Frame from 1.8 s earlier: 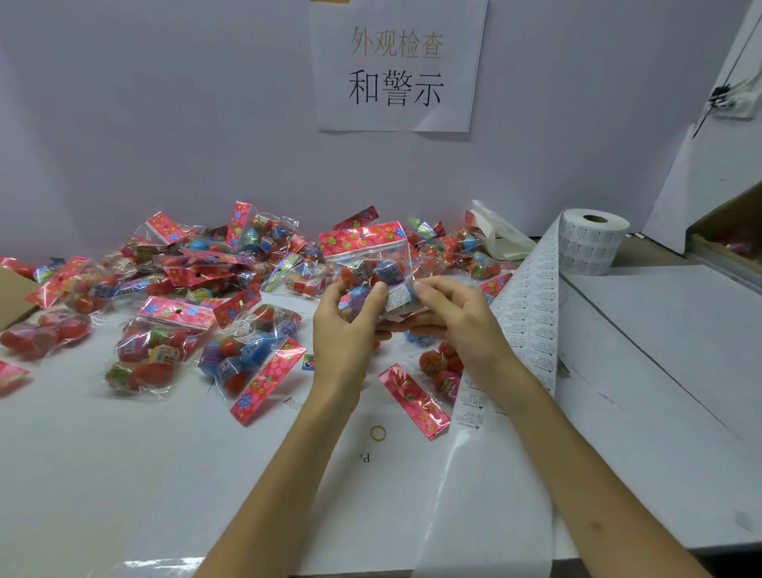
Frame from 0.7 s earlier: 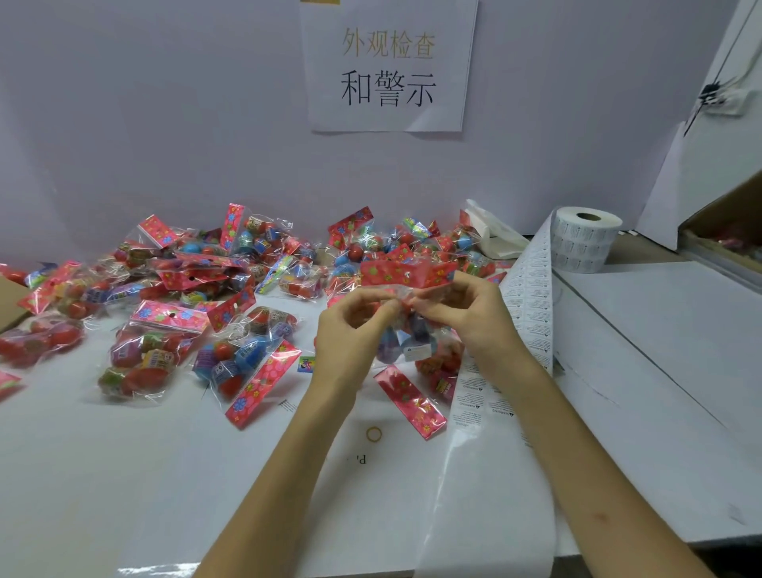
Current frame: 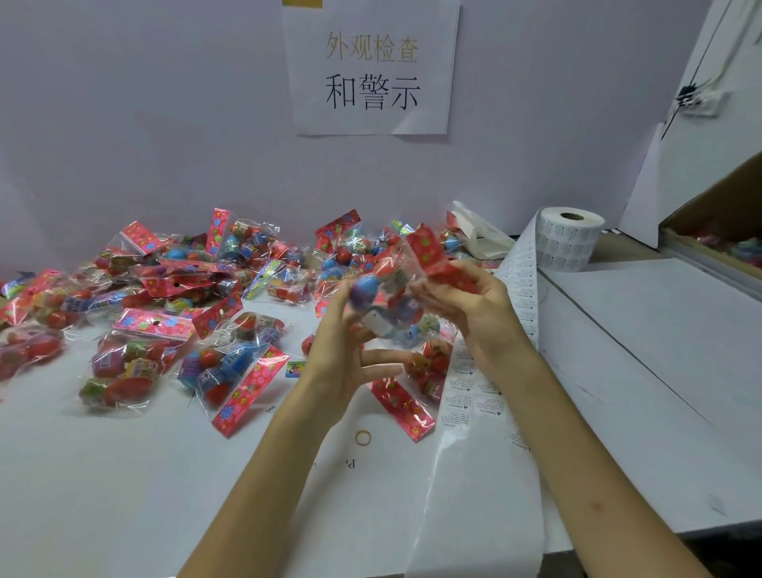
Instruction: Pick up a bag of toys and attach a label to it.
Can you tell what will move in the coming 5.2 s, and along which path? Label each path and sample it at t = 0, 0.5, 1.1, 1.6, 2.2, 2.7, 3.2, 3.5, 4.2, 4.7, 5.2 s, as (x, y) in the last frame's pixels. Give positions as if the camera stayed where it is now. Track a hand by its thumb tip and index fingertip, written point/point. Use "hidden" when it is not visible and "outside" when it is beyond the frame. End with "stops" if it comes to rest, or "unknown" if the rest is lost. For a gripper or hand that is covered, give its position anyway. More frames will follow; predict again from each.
clear toy bag with red header: (399, 292) (378, 296) (490, 245) hidden hidden hidden hidden hidden hidden hidden hidden
clear toy bag with red header: hidden (411, 326) (411, 326) (411, 326) (401, 322) (388, 285) (353, 294) (376, 308) (378, 318) (370, 322) (387, 296)
left hand: (350, 279)/(388, 303) (341, 276)/(367, 292) (342, 291)/(376, 301) (351, 289)/(386, 299) (356, 303)/(375, 303) (360, 288)/(364, 296) (352, 291)/(359, 295) (371, 313)/(376, 317) (363, 296)/(380, 306) (358, 295)/(372, 302) (337, 286)/(337, 286)
right hand: (423, 290)/(423, 275) (400, 307)/(400, 271) (518, 232)/(515, 231) (573, 220)/(565, 215) (390, 337)/(392, 289) (382, 307)/(397, 254) (380, 291)/(390, 256) (382, 292)/(379, 297) (380, 307)/(386, 306) (382, 299)/(380, 298) (404, 287)/(409, 293)

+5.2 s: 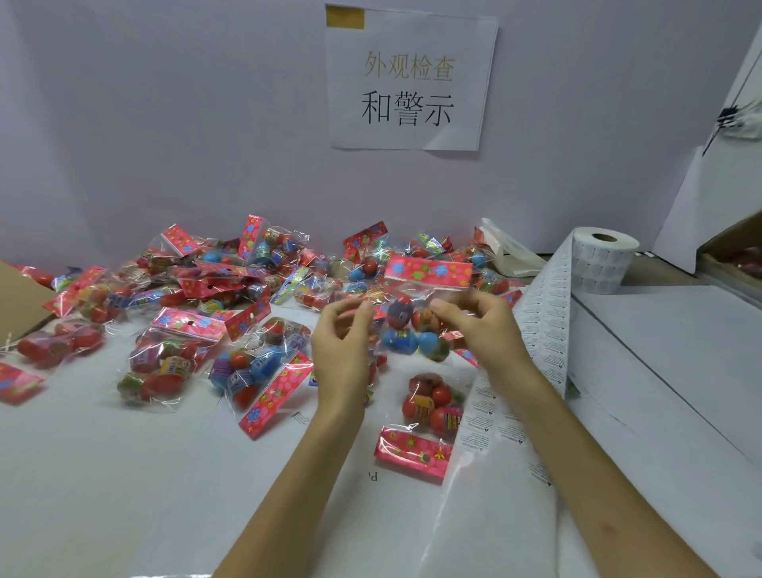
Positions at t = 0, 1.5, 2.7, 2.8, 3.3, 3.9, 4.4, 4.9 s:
clear toy bag with red header: (419, 310) (375, 309) stops
white label roll with trailing strip: (539, 334) (462, 353) (428, 331) (427, 331) (431, 336) (446, 350) (513, 323) (513, 323)
small white label sticker: hidden hidden hidden hidden (408, 327) (444, 307) (423, 307) (425, 316)
left hand: (366, 297)/(367, 296) (404, 320)/(393, 305) (413, 334)/(398, 301) (412, 334)/(401, 301) (414, 341)/(412, 302) (434, 352)/(418, 310) (423, 335)/(428, 318) (418, 340)/(427, 308)
right hand: (432, 301)/(437, 307) (449, 330)/(442, 330) (416, 334)/(417, 320) (415, 336)/(417, 321) (420, 330)/(422, 324) (454, 299)/(456, 305) (425, 321)/(427, 304) (430, 319)/(428, 312)

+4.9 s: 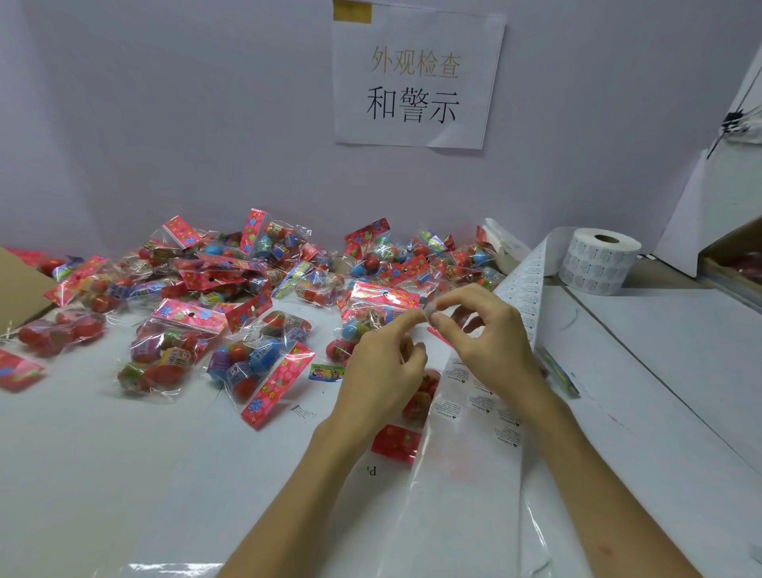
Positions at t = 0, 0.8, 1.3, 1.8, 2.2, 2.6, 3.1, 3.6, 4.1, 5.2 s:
clear toy bag with red header: (376, 306) (386, 321) (385, 287) (358, 288) (352, 295) (352, 295) (351, 296) (384, 283) stops
small white label sticker: (426, 312) (434, 282) (439, 262) (420, 280) (401, 299) (397, 300) (395, 302) (413, 317) (419, 320) (415, 315)
left hand: (419, 336)/(429, 305) (376, 316)/(350, 297) (404, 335)/(390, 308) (383, 305)/(372, 301) (381, 300)/(371, 299) (384, 300)/(370, 299) (387, 305)/(371, 298) (400, 305)/(398, 294) (410, 311)/(395, 295) (409, 308)/(382, 295)
right hand: (431, 315)/(430, 309) (411, 341)/(419, 285) (425, 316)/(445, 259) (453, 291)/(421, 285) (438, 302)/(403, 297) (423, 313)/(403, 294) (408, 335)/(405, 286) (418, 310)/(416, 291) (421, 309)/(419, 298) (419, 321)/(420, 283)

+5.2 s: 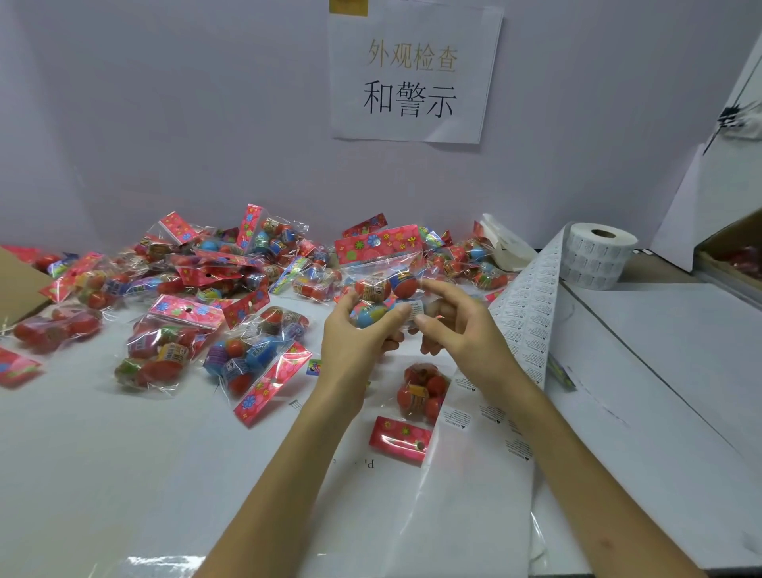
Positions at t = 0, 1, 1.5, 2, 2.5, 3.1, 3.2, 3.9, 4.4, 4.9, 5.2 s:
clear toy bag with red header: (383, 278) (395, 281) (415, 270) (379, 282) (403, 274) (394, 289) (393, 289) (435, 297) (407, 267) (405, 267) (398, 276)
small white label sticker: (412, 310) (421, 313) (429, 309) (432, 307) (434, 306) (422, 325) (425, 322) hidden hidden hidden hidden
left hand: (406, 302)/(379, 290) (421, 317)/(391, 284) (402, 303)/(372, 286) (401, 310)/(401, 291) (413, 304)/(394, 294) (414, 324)/(405, 306) (412, 325)/(405, 308) (407, 299)/(419, 290) (403, 310)/(419, 301) (419, 308)/(416, 301) (417, 313)/(411, 304)
right hand: (416, 316)/(417, 278) (430, 300)/(420, 291) (436, 293)/(441, 287) (402, 332)/(406, 298) (441, 294)/(434, 286) (428, 308)/(418, 306) (431, 303)/(419, 306) (459, 292)/(446, 290) (435, 294)/(421, 296) (439, 298)/(428, 299) (428, 316)/(431, 301)

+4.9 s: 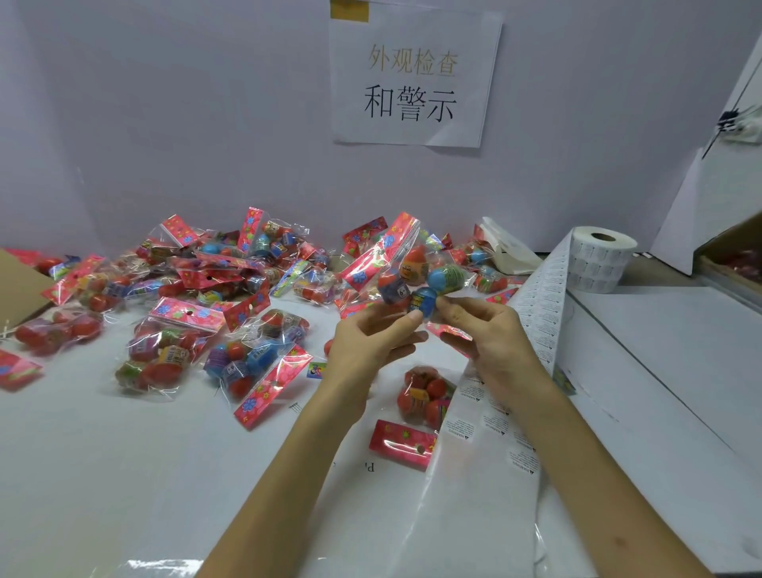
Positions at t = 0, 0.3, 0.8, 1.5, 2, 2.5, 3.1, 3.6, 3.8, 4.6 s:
clear toy bag with red header: (405, 269) (398, 278) (425, 310) (420, 339) (424, 346) (652, 211) hidden hidden hidden hidden
clear toy bag with red header: hidden hidden hidden hidden hidden (421, 284) (421, 284) (391, 294) (400, 290) (390, 300)
left hand: (419, 311)/(416, 303) (417, 315)/(411, 307) (410, 298)/(415, 314) (405, 318)/(410, 329) (422, 311)/(414, 305) (396, 300)/(399, 297) (393, 312)/(401, 309) (400, 317)/(406, 314) (399, 317)/(406, 313) (378, 288)/(374, 286)
right hand: (439, 300)/(428, 302) (428, 319)/(431, 303) (440, 298)/(433, 297) (417, 325)/(419, 317) (448, 327)/(440, 299) (670, 234)/(668, 226) (520, 231)/(509, 217) (413, 317)/(409, 286) (416, 295)/(420, 282) (418, 316)/(392, 297)

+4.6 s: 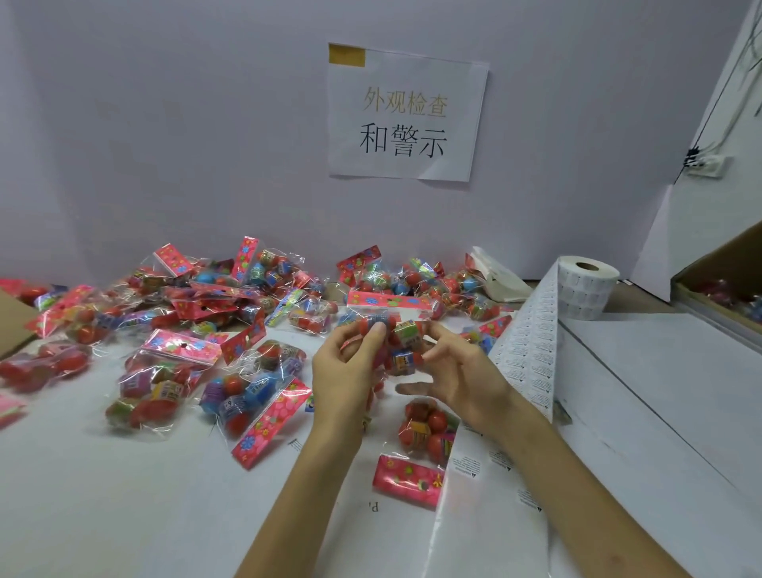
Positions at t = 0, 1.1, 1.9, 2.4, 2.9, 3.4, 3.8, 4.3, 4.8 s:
clear toy bag with red header: (393, 334) (410, 361) (406, 357) (414, 348) (416, 347) (392, 327) stops
white label roll with trailing strip: (527, 355) (527, 355) (527, 355) (527, 355) (519, 376) (463, 376) (456, 362) (431, 358) (436, 359)
left hand: (379, 322)/(375, 319) (396, 333)/(399, 335) (386, 332)/(390, 336) (436, 362)/(416, 327) (397, 344)/(376, 324) (411, 355)/(415, 354) (433, 364)/(415, 328) (413, 373)/(396, 332) (406, 366)/(414, 341)
right hand: (419, 349)/(392, 329) (416, 343)/(411, 345) (417, 340)/(408, 342) (420, 329)/(424, 320) (509, 335)/(551, 307) (459, 349)/(450, 349) (455, 335)/(451, 319) (412, 356)/(417, 342) (413, 359)/(416, 348)

